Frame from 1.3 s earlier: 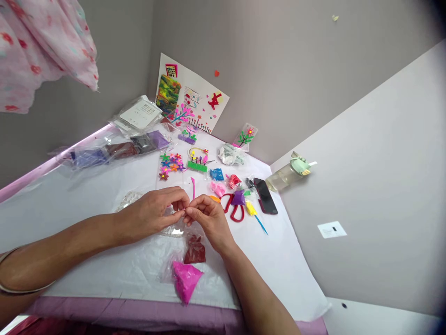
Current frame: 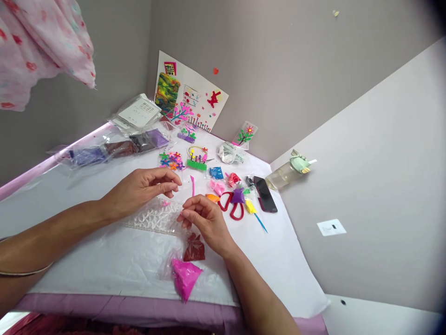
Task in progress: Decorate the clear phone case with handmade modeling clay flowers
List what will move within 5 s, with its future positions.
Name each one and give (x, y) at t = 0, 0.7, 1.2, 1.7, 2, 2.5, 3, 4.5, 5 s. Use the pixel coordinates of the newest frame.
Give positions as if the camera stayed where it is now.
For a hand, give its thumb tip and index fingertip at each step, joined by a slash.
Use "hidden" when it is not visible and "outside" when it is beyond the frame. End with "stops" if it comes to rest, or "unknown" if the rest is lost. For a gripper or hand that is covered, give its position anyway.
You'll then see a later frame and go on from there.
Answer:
small pink clay piece: (180, 199) (179, 192) (177, 192) (183, 200) (181, 199) (183, 200) (182, 203) (166, 201) (167, 202)
left hand: (179, 186)/(180, 188) (180, 190)/(177, 198) (179, 191)/(176, 198) (185, 199)/(182, 202) (184, 199)/(181, 202) (184, 200)/(185, 203) (182, 200)/(181, 209) (158, 198)/(151, 205) (161, 199)/(150, 206)
right hand: (180, 211)/(184, 211) (184, 206)/(185, 210) (185, 205)/(185, 212) (182, 207)/(187, 208) (182, 207)/(186, 204) (179, 206)/(184, 205) (180, 206)/(179, 204) (168, 210)/(172, 211) (168, 208)/(171, 210)

